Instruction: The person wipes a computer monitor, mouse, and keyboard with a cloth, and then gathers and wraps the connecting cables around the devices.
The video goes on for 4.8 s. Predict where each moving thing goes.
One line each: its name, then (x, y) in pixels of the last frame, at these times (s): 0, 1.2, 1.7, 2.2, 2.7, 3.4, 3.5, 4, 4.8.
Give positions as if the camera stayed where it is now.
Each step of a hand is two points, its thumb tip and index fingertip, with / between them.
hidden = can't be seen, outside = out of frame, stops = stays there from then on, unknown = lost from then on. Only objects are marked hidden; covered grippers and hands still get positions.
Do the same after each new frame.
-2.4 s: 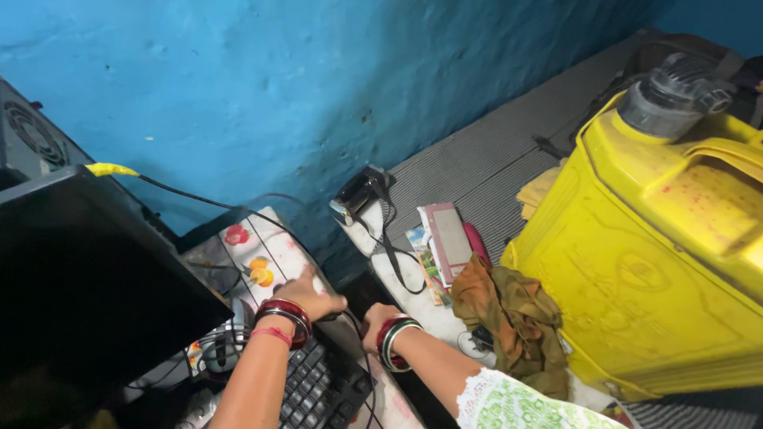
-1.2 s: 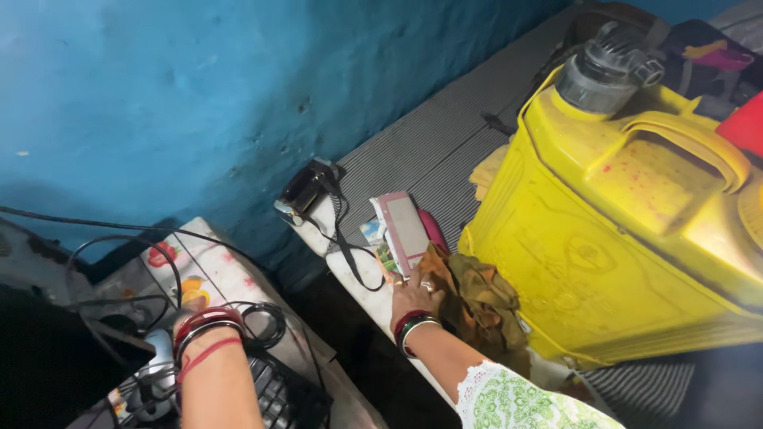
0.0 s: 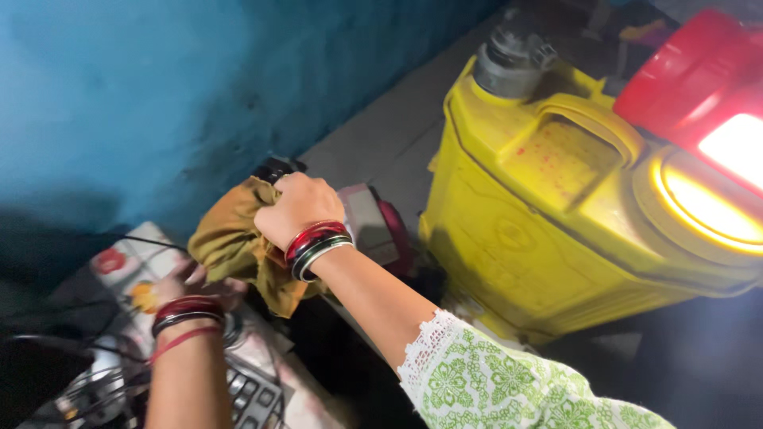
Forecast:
olive green and orange cloth: (248, 244) outside outside outside outside outside outside (142, 424) outside
black keyboard: hidden outside outside outside outside outside (233, 414) (247, 410) (243, 400)
left hand: (191, 230)/(215, 222) outside/(97, 428) outside outside outside/(174, 410) (218, 390)/(213, 364) (203, 375)/(196, 345) (220, 371)/(226, 350) (206, 364)/(203, 348)
right hand: (281, 215)/(279, 206) (254, 407)/(274, 388) (273, 401)/(285, 390) (129, 382)/(163, 365) outside/(127, 410) outside/(283, 337) outside/(280, 338) outside/(276, 347) (279, 411)/(264, 351)

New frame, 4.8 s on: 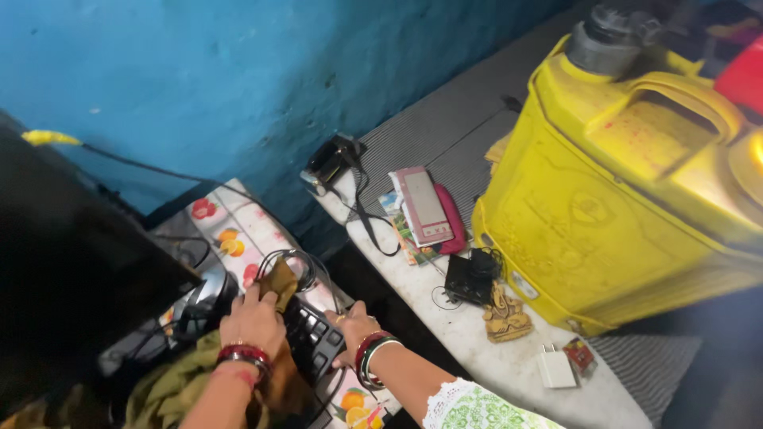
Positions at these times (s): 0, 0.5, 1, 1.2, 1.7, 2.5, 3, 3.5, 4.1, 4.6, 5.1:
olive green and orange cloth: (215, 367) (231, 373) (227, 375) (217, 364) (235, 374) (199, 386) (213, 388) (219, 382) (194, 385) (196, 385) (204, 383)
black keyboard: (308, 352) (308, 394) (315, 382) (308, 357) (314, 380) (296, 359) (306, 365) (314, 362) (293, 358) (296, 360) (300, 358)
left hand: (275, 316)/(272, 302) (316, 321)/(325, 307) (314, 329)/(319, 320) (276, 323)/(288, 303) (319, 353)/(327, 335) (258, 330)/(261, 307) (297, 330)/(300, 325) (302, 332)/(307, 333) (258, 325)/(262, 325) (276, 339)/(288, 330) (280, 337)/(290, 331)
right hand: (336, 368)/(324, 313) (338, 358)/(333, 315) (330, 364)/(327, 313) (332, 364)/(329, 312) (336, 360)/(330, 312) (324, 352)/(330, 316) stops

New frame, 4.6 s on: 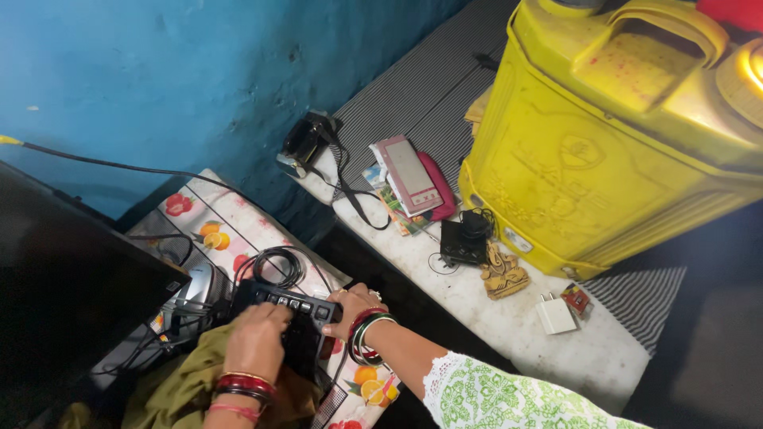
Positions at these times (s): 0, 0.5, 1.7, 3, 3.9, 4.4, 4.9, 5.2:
olive green and orange cloth: (197, 381) (205, 379) (225, 384) (203, 383) (207, 385) (206, 378) (193, 394) (240, 380)
black keyboard: (298, 346) (303, 344) (294, 347) (273, 336) stops
left hand: (274, 327)/(286, 317) (278, 324)/(289, 318) (245, 311)/(242, 309) (242, 316)/(246, 317) (247, 315)/(251, 315) (256, 323)/(262, 316) (240, 370)/(254, 352) (236, 343)/(237, 325)
right hand: (325, 334)/(331, 301) (327, 334)/(332, 301) (323, 334)/(332, 298) (313, 393)/(288, 303) (316, 395)/(293, 304) (316, 391)/(294, 299) stops

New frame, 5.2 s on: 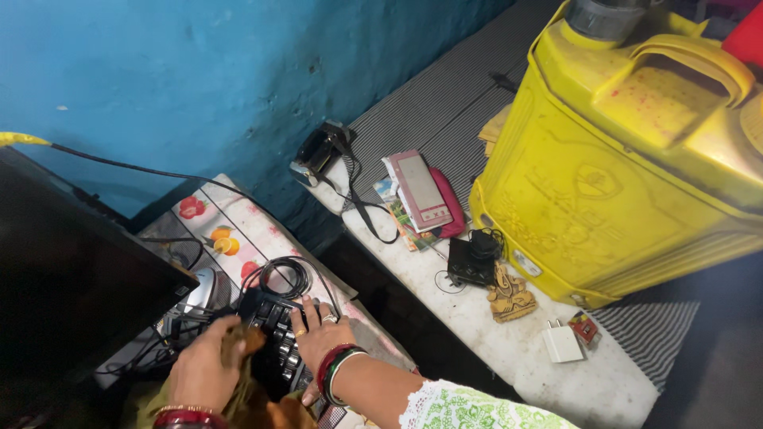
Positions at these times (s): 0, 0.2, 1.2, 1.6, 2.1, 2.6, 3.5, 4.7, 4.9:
olive green and orange cloth: (238, 387) (201, 391) (203, 403) (183, 401) (194, 406) (198, 418) (208, 386) (210, 415) (208, 406)
left hand: (236, 349)/(238, 331) (257, 348)/(259, 339) (288, 383)/(282, 358) (267, 384)/(266, 350) (274, 368)/(274, 346) (287, 382)/(279, 362) (300, 341)/(306, 305) (275, 416)/(273, 396) (278, 386)/(281, 367)
right hand: (311, 409)/(298, 306) (313, 409)/(299, 308) (312, 395)/(303, 302) (312, 376)/(300, 296) (320, 366)/(340, 294) (329, 352)/(352, 310) (333, 333)/(342, 297) (323, 349)/(347, 308) (324, 351)/(346, 311)

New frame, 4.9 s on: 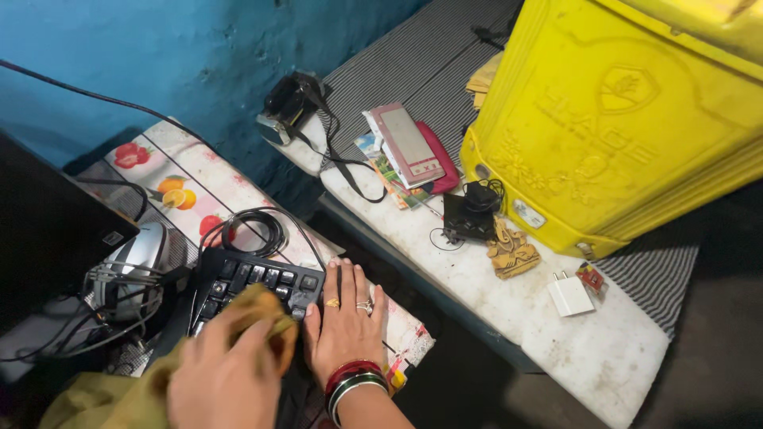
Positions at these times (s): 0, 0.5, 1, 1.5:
olive green and orange cloth: (173, 375) (159, 395) (144, 394) (144, 381)
left hand: (260, 349)/(263, 328) (272, 338)/(275, 324) (264, 322)/(261, 290) (265, 322)/(258, 314)

